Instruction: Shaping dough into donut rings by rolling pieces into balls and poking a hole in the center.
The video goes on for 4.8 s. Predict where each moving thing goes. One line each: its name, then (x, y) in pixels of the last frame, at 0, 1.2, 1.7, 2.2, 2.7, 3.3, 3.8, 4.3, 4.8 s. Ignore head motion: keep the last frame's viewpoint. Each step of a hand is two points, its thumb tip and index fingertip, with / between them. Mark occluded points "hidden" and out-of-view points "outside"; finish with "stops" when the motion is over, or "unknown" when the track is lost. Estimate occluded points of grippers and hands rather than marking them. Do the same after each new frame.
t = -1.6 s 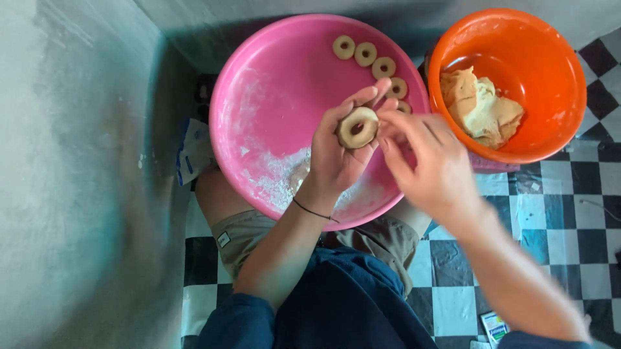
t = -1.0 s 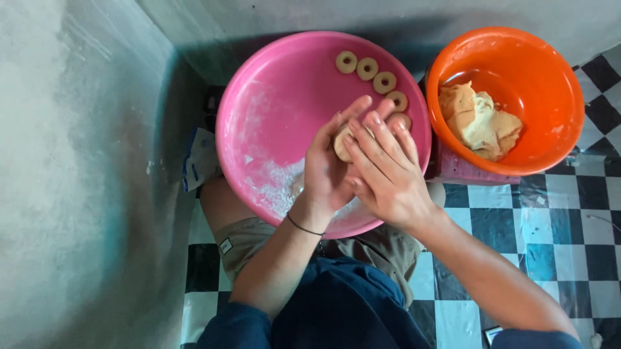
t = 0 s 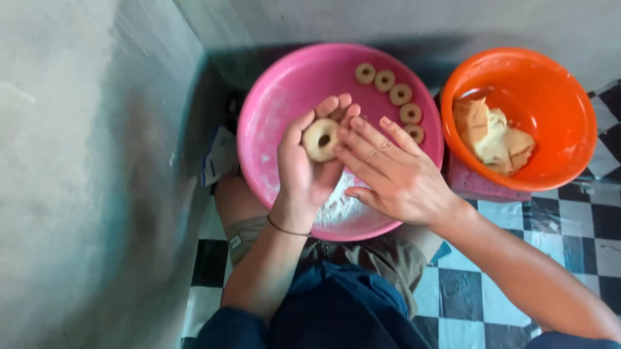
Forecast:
dough ring: (323, 141) (343, 114) (364, 115) (368, 137) (377, 167) (399, 165) (400, 176) (402, 165) (379, 156)
left hand: (311, 114)/(333, 100) (325, 78)/(366, 52) (356, 54)/(394, 50) (387, 172)/(382, 106) (392, 198)/(394, 142) (420, 189)/(412, 142) (427, 202)/(425, 153) (423, 199)/(419, 144) (397, 202)/(404, 136)
right hand: (345, 189)/(339, 145) (400, 126)/(401, 86) (358, 124)/(366, 96) (409, 124)/(380, 101) (414, 138)/(389, 117) (448, 134)/(437, 102) (420, 176)/(424, 125) (433, 151)/(414, 101) (408, 138)/(393, 93)

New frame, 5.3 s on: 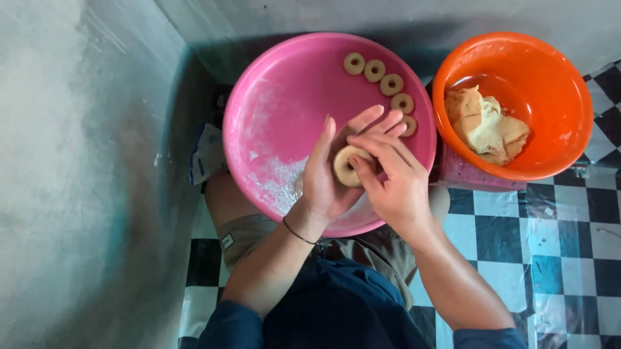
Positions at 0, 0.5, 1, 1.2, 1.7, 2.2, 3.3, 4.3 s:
dough ring: (352, 166) (337, 163) (346, 174) (349, 179) (327, 168) (334, 170) (370, 171) (362, 161)
left hand: (332, 117)/(380, 104) (294, 115)/(354, 89) (309, 119)/(379, 103) (313, 115)/(389, 112) (316, 134)/(357, 104) (318, 150)/(330, 107) (373, 151)/(396, 149) (336, 131)/(374, 122)
right hand: (346, 160)/(348, 140) (357, 199)/(358, 124) (364, 206)/(353, 149) (374, 204)/(356, 149) (370, 199)/(378, 132) (349, 207)/(366, 163) (368, 205)/(366, 176) (368, 182)/(364, 161)

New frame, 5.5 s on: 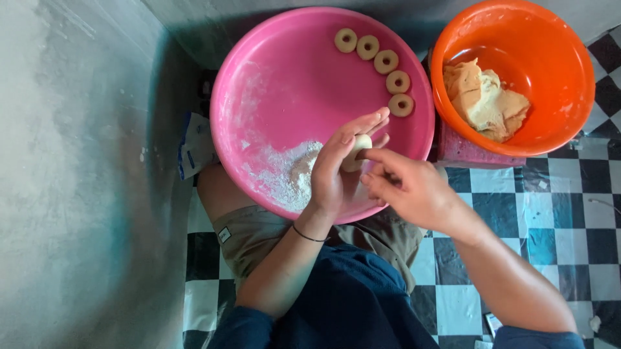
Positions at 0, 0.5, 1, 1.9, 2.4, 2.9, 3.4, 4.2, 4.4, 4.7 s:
dough ring: (356, 153) (350, 148) (345, 148) (349, 148) (354, 156) (348, 147) (354, 152) (367, 174) (382, 176) (391, 164)
left hand: (351, 136)/(376, 116) (346, 131)/(363, 113) (338, 126)/(357, 110) (334, 129)/(353, 112) (343, 125)/(362, 106) (333, 116)/(366, 103) (348, 128)/(370, 101) (359, 143)/(362, 119) (390, 213)/(389, 155) (389, 187)/(393, 141)
right hand: (370, 181)/(361, 157) (362, 179)/(351, 149) (360, 180)/(345, 145) (374, 161)/(342, 145) (353, 154)/(351, 122) (371, 171)/(374, 151) (346, 170)/(351, 155) (369, 181)/(373, 161) (400, 174)/(389, 162) (404, 164)/(401, 146)

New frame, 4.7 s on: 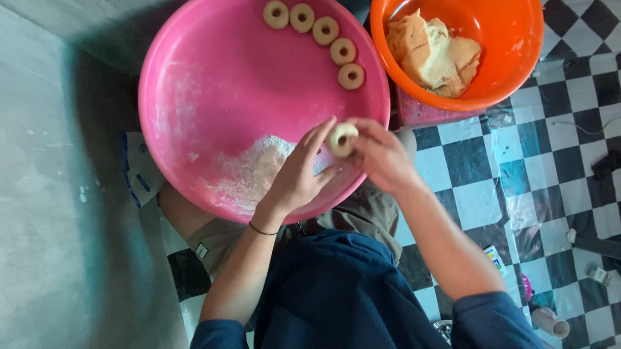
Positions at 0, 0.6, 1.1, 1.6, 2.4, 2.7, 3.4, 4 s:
dough ring: (343, 140) (324, 148) (309, 153) (303, 144) (307, 167) (302, 156) (308, 167) (312, 181)
left hand: (343, 166)/(335, 118) (348, 159)/(328, 122) (336, 166)/(311, 127) (329, 155)/(298, 119) (336, 192)/(315, 135) (332, 165)/(303, 129) (339, 199)/(319, 135) (342, 218)/(332, 155)
right hand: (354, 136)/(349, 117) (342, 144)/(325, 108) (318, 147)/(310, 108) (322, 138)/(312, 98) (316, 164)/(299, 118) (317, 154)/(308, 111) (323, 165)/(311, 109) (323, 183)/(297, 117)

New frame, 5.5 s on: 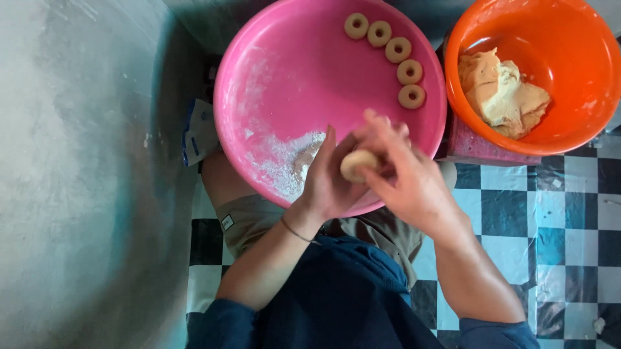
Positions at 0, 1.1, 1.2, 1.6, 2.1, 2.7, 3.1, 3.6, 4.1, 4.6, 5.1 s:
dough ring: (359, 166) (340, 150) (341, 150) (336, 161) (322, 166) (346, 75) (327, 29) stops
left hand: (329, 122)/(383, 119) (328, 131)/(354, 126) (329, 128)/(354, 125) (327, 130)/(350, 116) (314, 140)/(324, 123) (276, 154)/(283, 138) (283, 170)/(292, 156) (282, 172)/(291, 162) (263, 118)/(285, 109) (349, 111)/(357, 94) (488, 144)/(491, 125)
right hand: (355, 174)/(370, 113) (347, 177)/(343, 148) (347, 187)/(342, 157) (351, 158)/(343, 131) (323, 176)/(318, 146) (336, 75)/(339, 63) (329, 26)/(325, 25) (331, 19)/(322, 12) (282, 95)/(279, 71) (445, 123)/(440, 117) (458, 94)/(464, 63)

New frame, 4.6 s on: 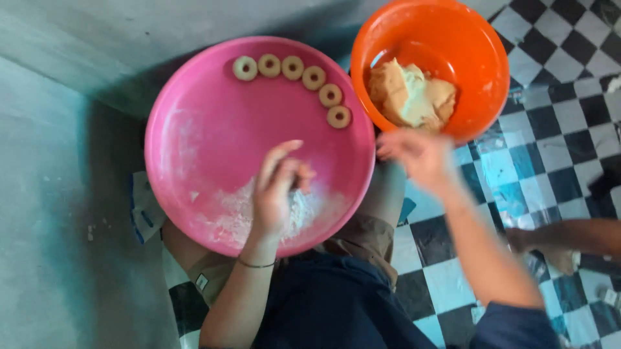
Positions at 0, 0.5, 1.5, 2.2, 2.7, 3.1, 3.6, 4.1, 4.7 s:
small piece of dough: hidden hidden hidden (436, 88) (446, 94) (474, 84) hidden hidden hidden
left hand: (293, 163)/(298, 142) (438, 151)/(436, 132) (436, 144)/(440, 131) (437, 149)/(435, 147) (433, 151)/(427, 150) (450, 146)/(455, 134) (319, 161)/(336, 152) (226, 188)/(255, 160) (200, 182)/(220, 168)
right hand: (391, 145)/(384, 141) (402, 99)/(400, 69) (422, 97)/(412, 83) (429, 98)/(432, 83) (439, 105)/(437, 91) (471, 96)/(466, 85) (330, 176)/(316, 129) (232, 222)/(215, 166) (206, 195)/(202, 145)

